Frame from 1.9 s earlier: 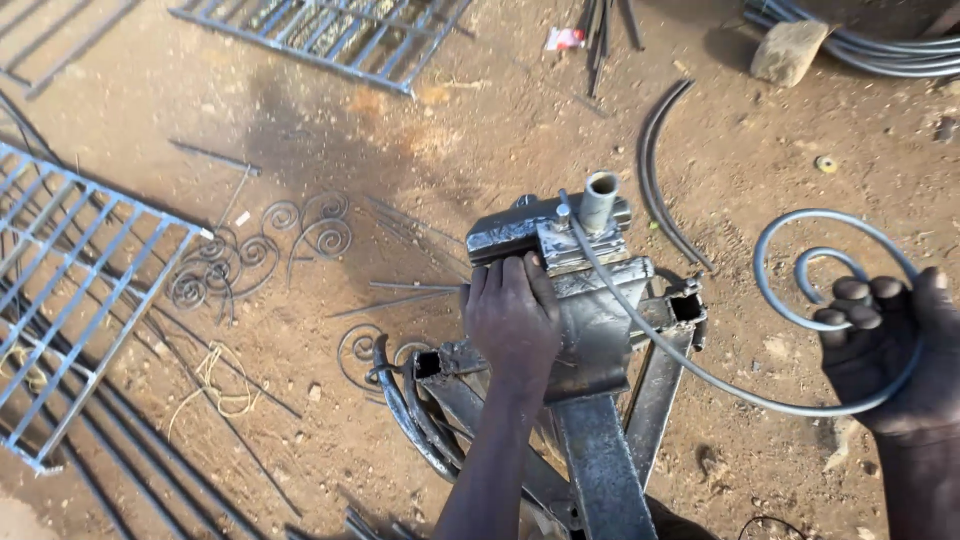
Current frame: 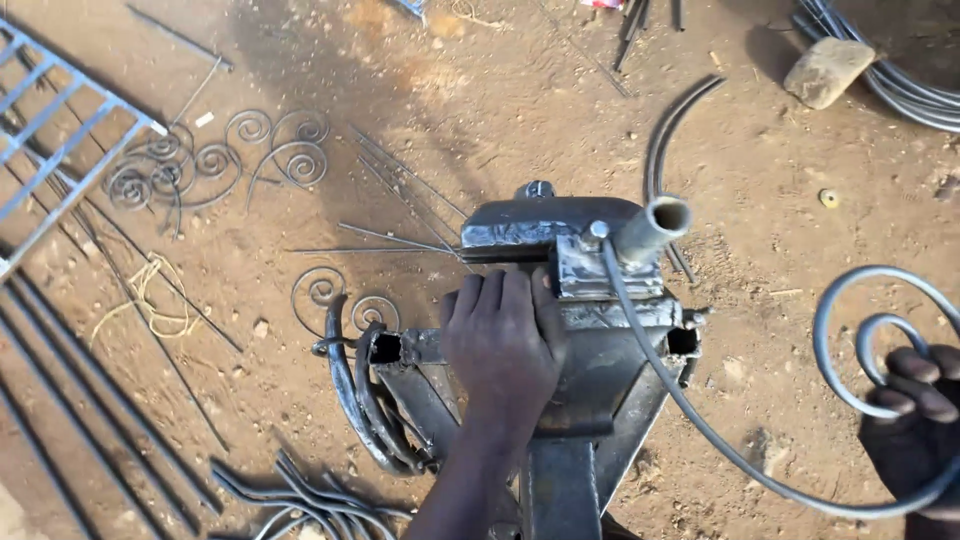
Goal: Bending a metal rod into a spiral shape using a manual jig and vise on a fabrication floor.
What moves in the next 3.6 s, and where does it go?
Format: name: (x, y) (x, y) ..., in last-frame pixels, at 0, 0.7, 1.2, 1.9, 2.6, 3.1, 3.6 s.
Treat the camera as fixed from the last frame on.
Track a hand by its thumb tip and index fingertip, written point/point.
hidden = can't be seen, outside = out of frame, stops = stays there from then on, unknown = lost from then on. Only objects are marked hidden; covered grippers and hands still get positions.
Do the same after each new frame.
spiral metal rod: (847, 382) outside outside (695, 492) (623, 435) (526, 357) (528, 359)
left hand: (537, 273)/(529, 300) (541, 423)/(523, 392) outside (442, 513)/(466, 515) (395, 399)/(408, 418) (408, 194)/(385, 196) (358, 309)/(341, 325)
right hand: (958, 367)/(956, 371) outside outside outside/(789, 532) (771, 487)/(710, 453) (583, 472)/(558, 474) (613, 436)/(600, 438)

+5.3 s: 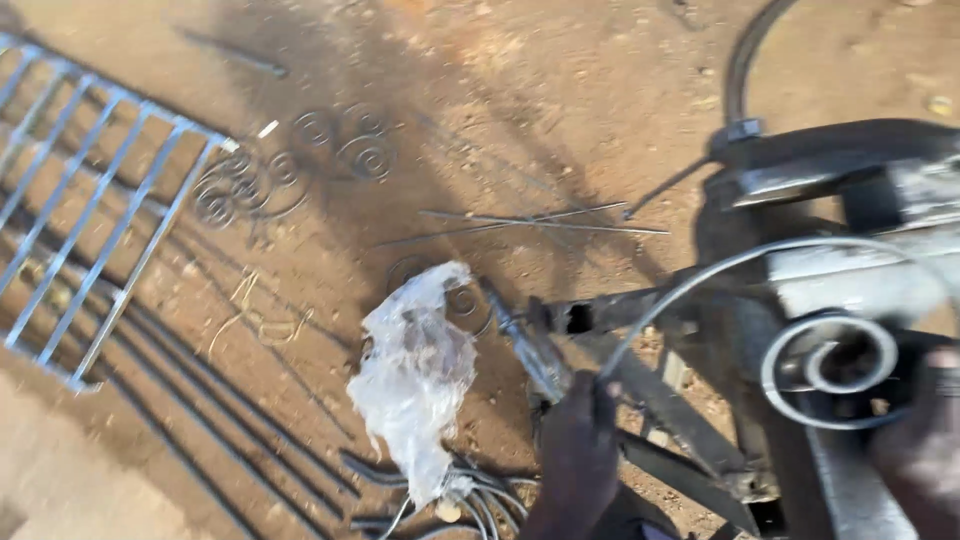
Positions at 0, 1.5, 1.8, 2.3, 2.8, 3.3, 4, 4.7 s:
spiral metal rod: (810, 327) (790, 216) (772, 228) (775, 225) (786, 218) (789, 210) (773, 225) (787, 233)
left hand: (610, 388)/(608, 397) (774, 2)/(737, 16) (738, 31)/(735, 34) (738, 28)/(692, 50) (745, 26)/(695, 47) (731, 39)/(681, 52) (717, 64)/(669, 85) (784, 50)/(767, 45)
right hand: (873, 368)/(890, 344) (821, 358)/(768, 328) (816, 362)/(770, 333) (825, 356)/(776, 323) (864, 353)/(809, 315) (870, 336)/(824, 314) (884, 338)/(829, 313) (864, 351)/(783, 289)

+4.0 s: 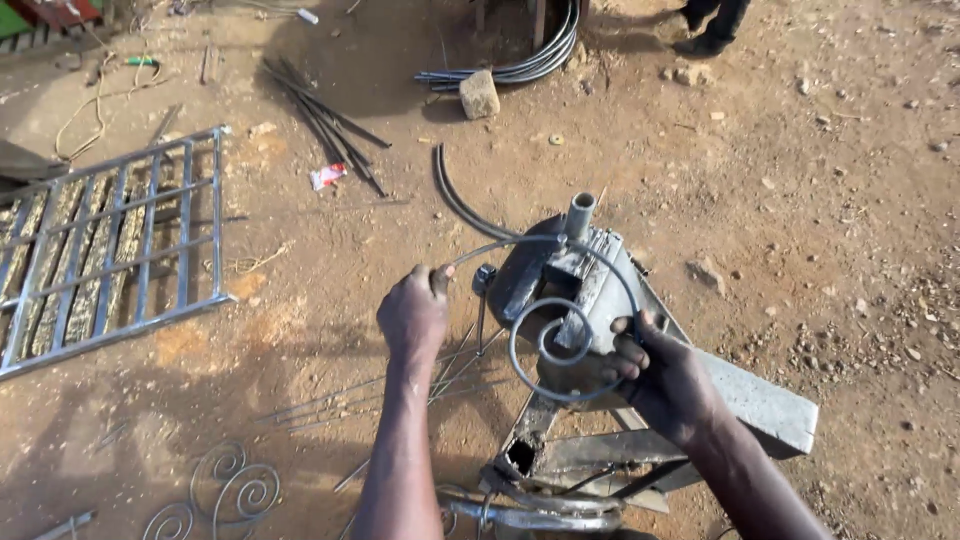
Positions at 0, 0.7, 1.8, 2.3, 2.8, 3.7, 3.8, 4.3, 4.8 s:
spiral metal rod: (552, 310) (560, 313) (574, 321) (572, 314) (569, 313) (562, 324) (568, 321) (584, 304) (683, 298)
left hand: (448, 267)/(436, 290) (470, 241)/(461, 242) (502, 226)/(492, 238) (471, 228)/(466, 247) (486, 224)/(466, 233) (460, 237)/(470, 221) (469, 229)/(475, 224) (479, 188)/(485, 195) (511, 266)/(537, 258)
right hand: (646, 315)/(617, 326) (643, 338)/(589, 337) (664, 362)/(596, 362) (666, 336)/(605, 350) (657, 322)/(599, 346) (651, 343)/(597, 357) (658, 341)/(598, 349) (669, 336)/(607, 340) (826, 279)/(723, 275)

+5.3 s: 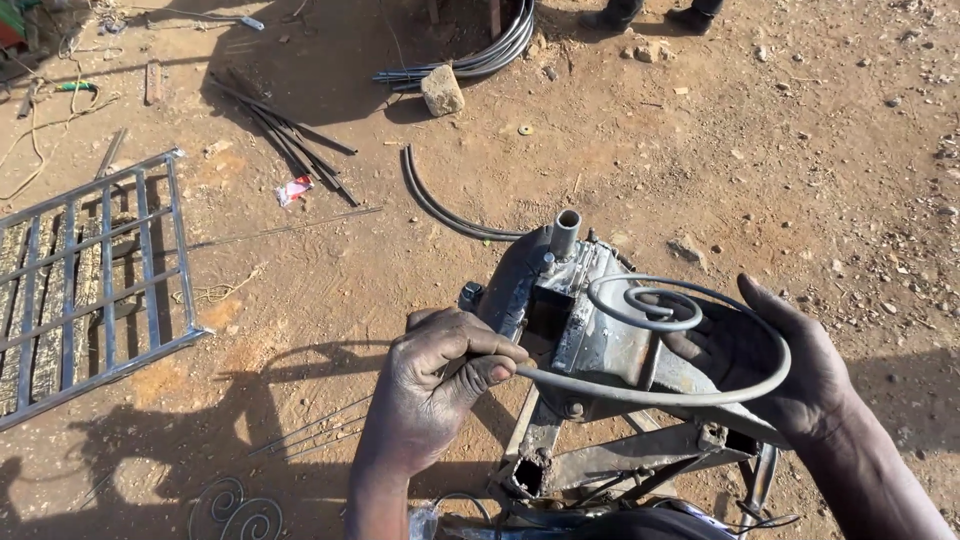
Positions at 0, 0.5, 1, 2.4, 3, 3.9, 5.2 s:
spiral metal rod: (667, 337) (667, 314) (682, 287) (660, 258) (650, 246) (640, 228) (644, 228)
left hand: (518, 364)/(524, 355) (489, 341)/(498, 320) (508, 299)/(497, 291) (507, 285)/(503, 282) (506, 284)/(504, 284) (506, 285)/(504, 283) (505, 288)/(502, 290)
right hand: (743, 281)/(668, 296) (802, 278)/(733, 268) (840, 272)/(769, 249) (751, 221)/(703, 224) (725, 197)/(670, 209) (712, 178)/(659, 193) (740, 190)/(667, 189)

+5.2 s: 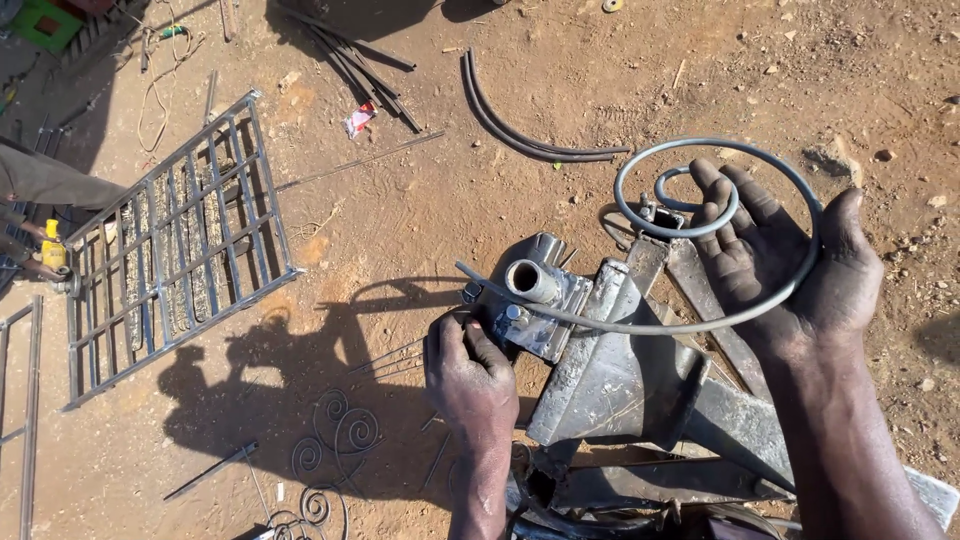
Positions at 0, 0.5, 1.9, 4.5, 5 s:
left hand: (472, 329)/(472, 328) (473, 332)/(473, 317) (471, 332)/(473, 314) (539, 371)/(530, 382) (584, 365)/(551, 339)
right hand: (858, 184)/(726, 174) (790, 172)/(725, 163) (801, 161)/(733, 168) unknown

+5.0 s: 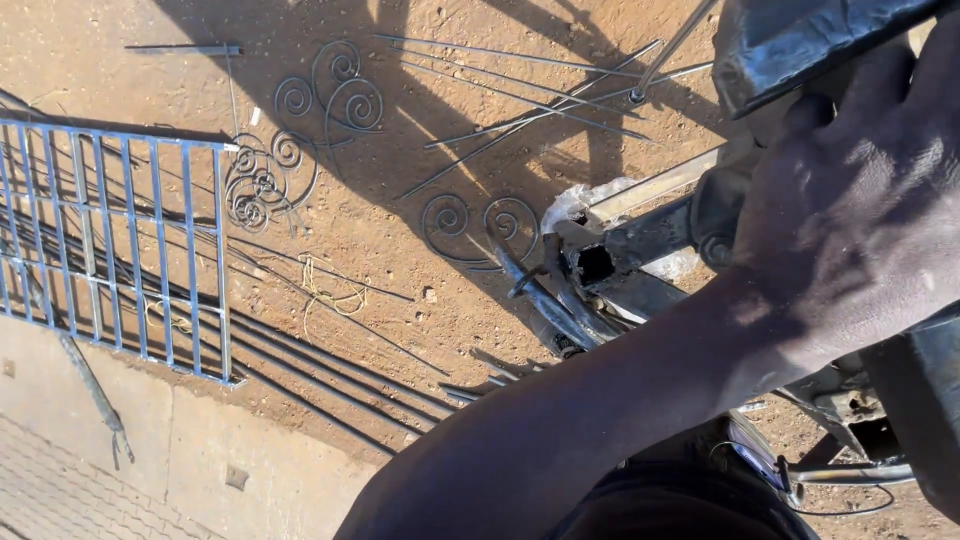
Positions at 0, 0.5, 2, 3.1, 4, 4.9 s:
left hand: outside outside outside/(911, 88) outside/(957, 94) outside outside

